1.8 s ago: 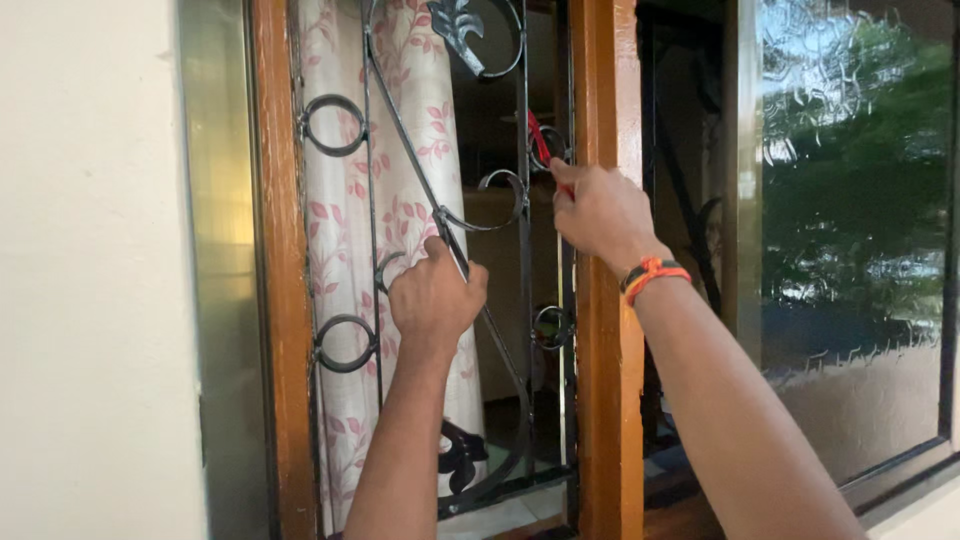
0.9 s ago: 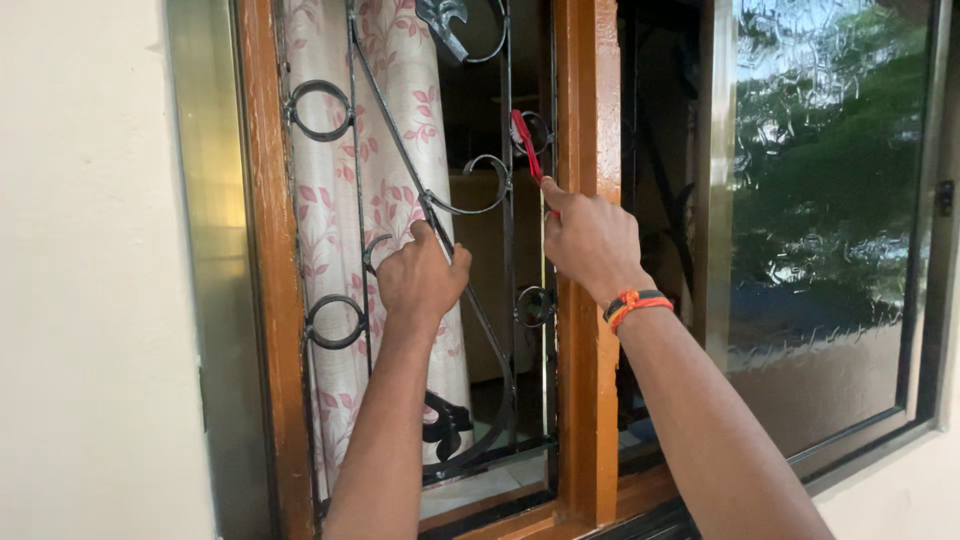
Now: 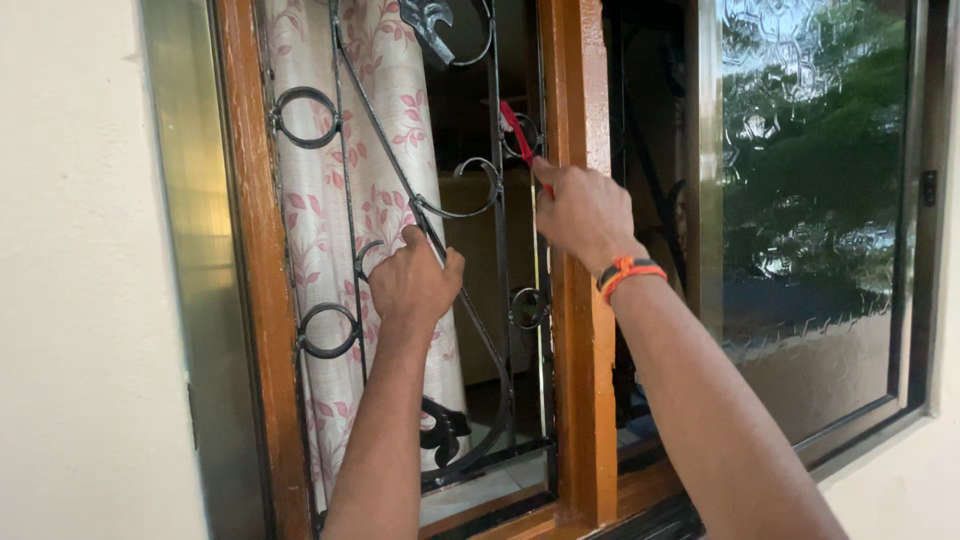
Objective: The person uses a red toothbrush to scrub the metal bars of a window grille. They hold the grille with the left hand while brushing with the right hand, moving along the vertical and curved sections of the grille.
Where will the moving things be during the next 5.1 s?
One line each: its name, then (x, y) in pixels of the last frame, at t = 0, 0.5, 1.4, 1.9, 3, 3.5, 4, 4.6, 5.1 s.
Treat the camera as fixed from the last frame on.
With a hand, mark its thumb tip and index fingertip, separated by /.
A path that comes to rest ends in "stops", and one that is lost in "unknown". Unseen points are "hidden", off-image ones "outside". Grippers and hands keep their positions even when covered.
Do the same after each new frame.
red toothbrush: (526, 152) (521, 124) (519, 153) (519, 161) (564, 138) (554, 145) (552, 155) (558, 167) (547, 237)
right hand: (553, 193)/(535, 163) (538, 151)/(532, 124) (537, 201)/(527, 167) (541, 211)/(531, 177) (590, 179)/(575, 142) (578, 181)/(567, 156) (577, 200)/(563, 168) (582, 217)/(570, 183) (573, 251)/(560, 234)

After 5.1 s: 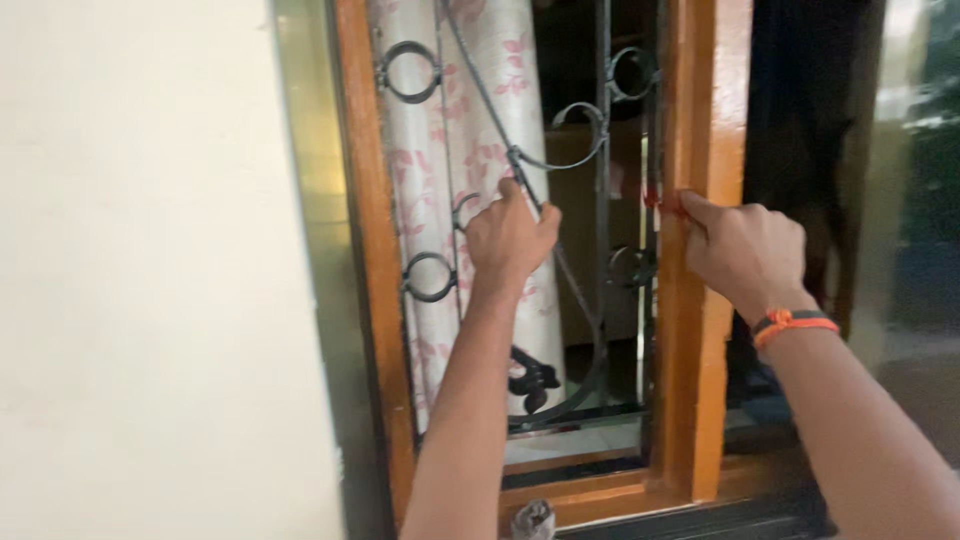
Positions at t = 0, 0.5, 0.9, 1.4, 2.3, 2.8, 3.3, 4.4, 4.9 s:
red toothbrush: (665, 202) (659, 206) (669, 183) (663, 104) (655, 132) (653, 131) (659, 142) (646, 198) (647, 199)
right hand: (695, 220)/(681, 198) (693, 231)/(684, 213) (698, 221)/(692, 195) (692, 143)/(683, 112) (677, 173)/(671, 152) (671, 186)/(670, 157) (675, 197)/(677, 168) (672, 230)/(667, 209) (667, 227)/(664, 212)

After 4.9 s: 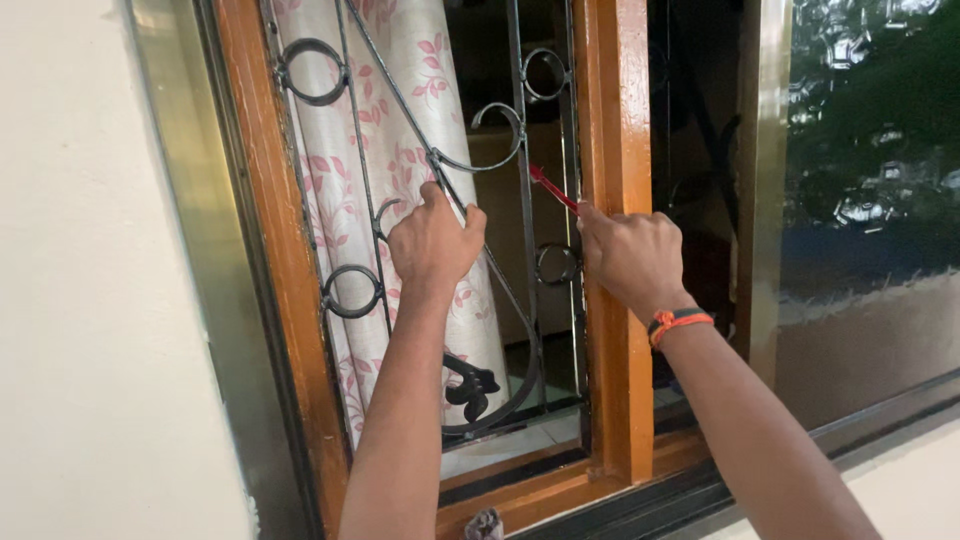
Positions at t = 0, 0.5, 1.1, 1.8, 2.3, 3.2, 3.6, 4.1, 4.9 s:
red toothbrush: (567, 199) (594, 203) (604, 188) (627, 183) (603, 173) (589, 260) (589, 312) (587, 236) (582, 143)
right hand: (587, 225)/(584, 211) (624, 195)/(604, 189) (638, 183)/(626, 180) (670, 181)/(654, 180) (632, 237)/(622, 187) (599, 331)/(601, 270) (591, 378)/(598, 322) (598, 303)/(602, 249) (592, 201)/(590, 152)

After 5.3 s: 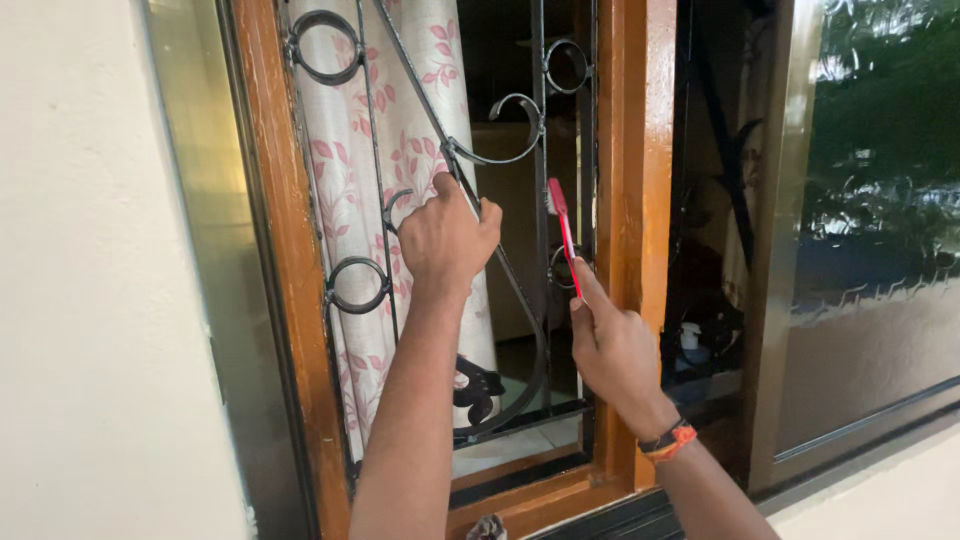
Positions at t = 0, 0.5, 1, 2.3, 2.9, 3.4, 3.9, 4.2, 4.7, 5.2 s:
red toothbrush: (569, 246) (554, 156) (560, 179) (551, 228) (552, 260) (555, 251) (582, 286) (575, 307) (581, 328) (589, 345)
right hand: (577, 302)/(578, 257) (558, 218)/(561, 169) (560, 239)/(567, 191) (550, 292)/(557, 245) (549, 322)/(558, 273) (575, 307)/(569, 260) (621, 284)/(583, 269) (619, 309)/(583, 287) (629, 356)/(599, 322) (647, 379)/(612, 339)

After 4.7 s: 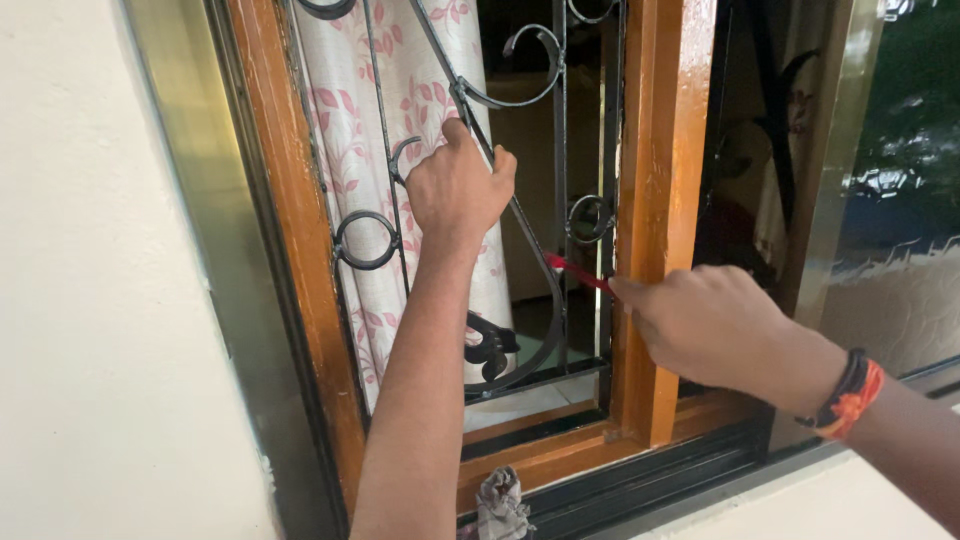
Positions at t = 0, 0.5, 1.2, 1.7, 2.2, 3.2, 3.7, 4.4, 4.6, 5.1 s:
red toothbrush: (597, 282) (604, 300) (589, 327) (583, 335) (592, 342) (592, 335) (580, 287) (515, 155) (512, 141) (528, 140)
left hand: (498, 149)/(457, 148) (497, 148)/(456, 147) (499, 154)/(454, 152) (510, 156)/(464, 149) (512, 164)/(462, 146) (498, 222)/(458, 134) (497, 227)/(462, 132) (493, 233)/(451, 132) (494, 233)/(451, 131) (493, 232)/(448, 124)
right hand: (647, 313)/(617, 276) (665, 338)/(630, 294) (616, 390)/(611, 338) (597, 397)/(603, 352) (609, 397)/(609, 359) (609, 383)/(607, 354) (602, 335)/(594, 309) (541, 187)/(511, 187) (540, 168)/(510, 176) (549, 167)/(520, 173)

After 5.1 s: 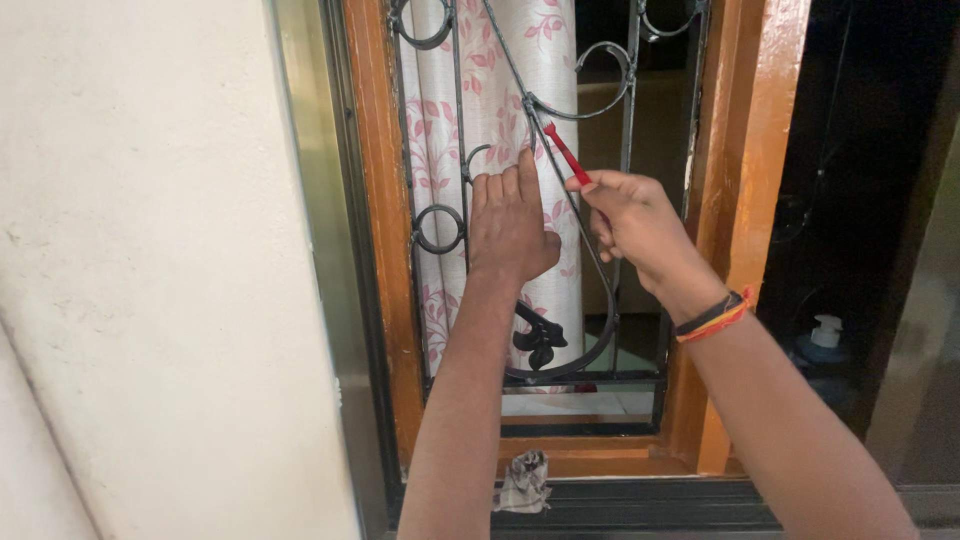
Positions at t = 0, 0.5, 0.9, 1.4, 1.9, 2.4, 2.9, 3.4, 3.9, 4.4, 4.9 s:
red toothbrush: (574, 165) (550, 119) (540, 37) (545, 49) (556, 84) (568, 91) (558, 92) (545, 94) (550, 90) (571, 113) (640, 103)
right hand: (590, 189)/(566, 192) (578, 111)/(558, 147) (509, 45)/(522, 86) (522, 57)/(524, 83) (566, 43)/(564, 85) (571, 89)/(559, 98) (546, 82)/(558, 111) (539, 86)/(558, 123) (542, 87)/(559, 119) (580, 118)/(575, 129) (661, 103)/(641, 107)

